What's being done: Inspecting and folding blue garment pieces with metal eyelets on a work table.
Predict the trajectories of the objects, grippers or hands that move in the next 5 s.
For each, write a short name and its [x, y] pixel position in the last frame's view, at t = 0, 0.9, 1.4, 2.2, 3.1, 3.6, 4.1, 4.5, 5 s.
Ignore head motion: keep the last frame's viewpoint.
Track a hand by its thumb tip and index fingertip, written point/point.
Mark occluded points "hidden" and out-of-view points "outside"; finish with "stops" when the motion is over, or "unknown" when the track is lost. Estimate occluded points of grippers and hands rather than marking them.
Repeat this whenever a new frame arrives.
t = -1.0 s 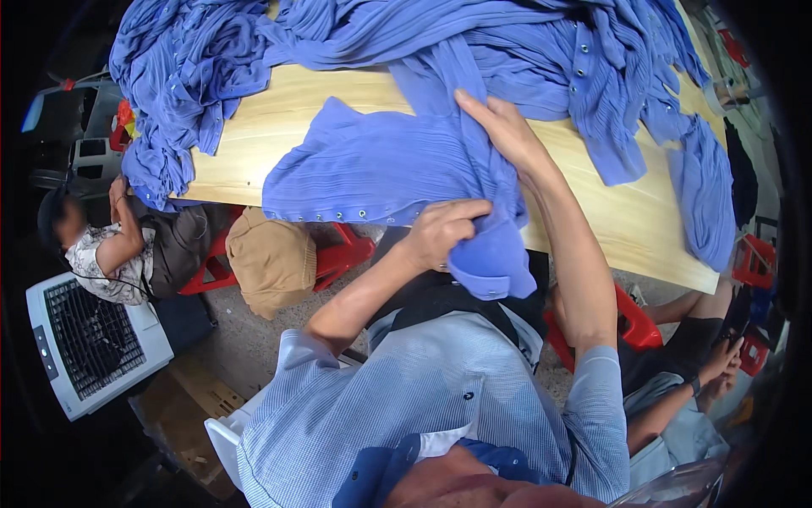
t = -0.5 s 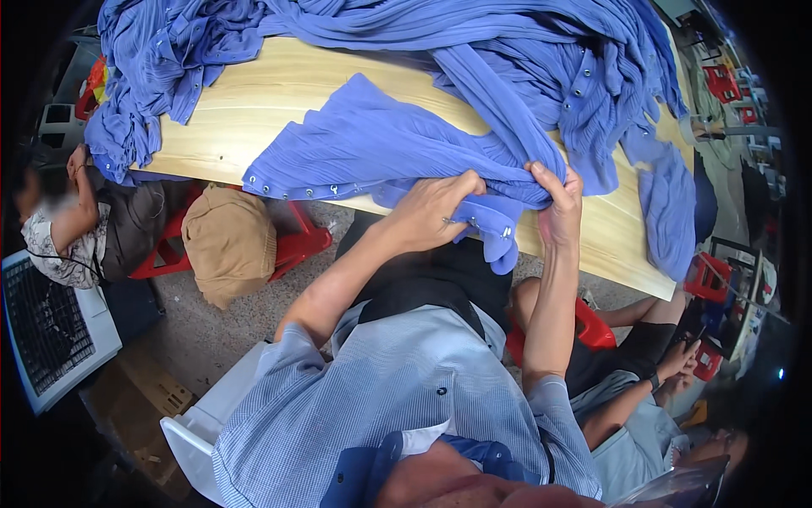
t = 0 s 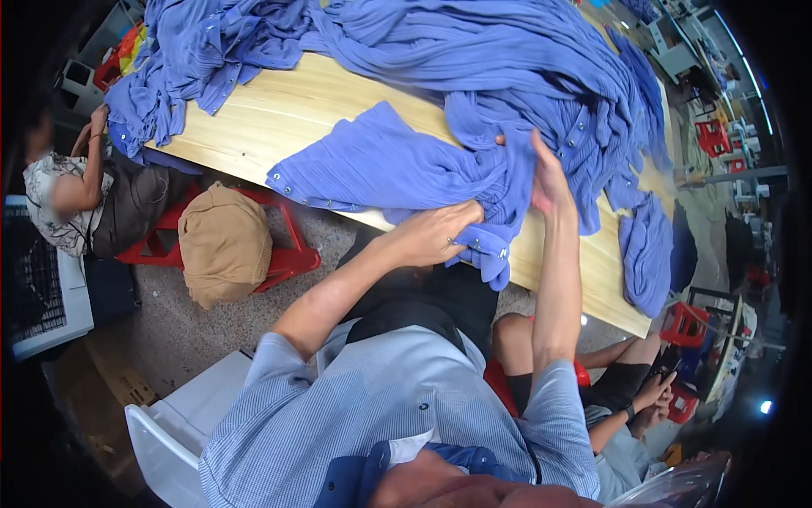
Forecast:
blue ribbed garment with metal eyelets: [406, 171] [417, 175] [438, 185] [462, 194] [436, 195] [463, 195] [443, 197] [443, 182] [461, 191]
left hand: [460, 248]/[477, 223] [458, 248]/[478, 225] [446, 197]/[459, 181] [396, 182]/[412, 157] [509, 255]/[524, 219] [449, 151]/[457, 117] [345, 227]/[351, 202] [333, 210]/[339, 195] [333, 199]/[328, 185]
right hand: [530, 130]/[496, 141] [626, 204]/[612, 187] [573, 222]/[585, 209] [617, 63]/[633, 45] [534, 255]/[562, 240] [561, 222]/[566, 218] [547, 234]/[560, 218] [550, 235]/[556, 230] [536, 253]/[535, 227]

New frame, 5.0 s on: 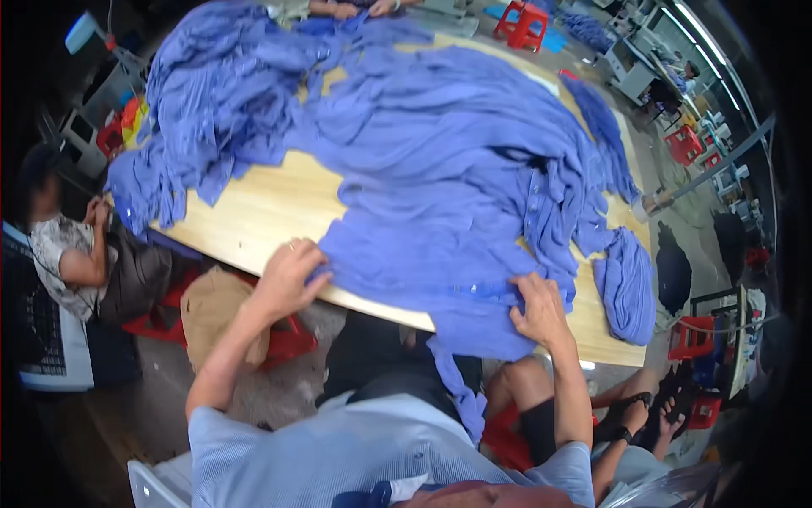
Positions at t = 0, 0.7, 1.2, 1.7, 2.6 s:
blue ribbed garment with metal eyelets: [438, 260] [419, 268] [423, 268] [439, 258] [423, 251]
left hand: [323, 277]/[318, 264] [316, 269]/[298, 274] [286, 243]/[280, 253] [311, 206]/[299, 211] [297, 197]/[298, 192]
right hand: [518, 308]/[513, 283] [529, 299]/[527, 278] [535, 294]/[538, 280] [560, 280]/[561, 274] [570, 288]/[560, 266]

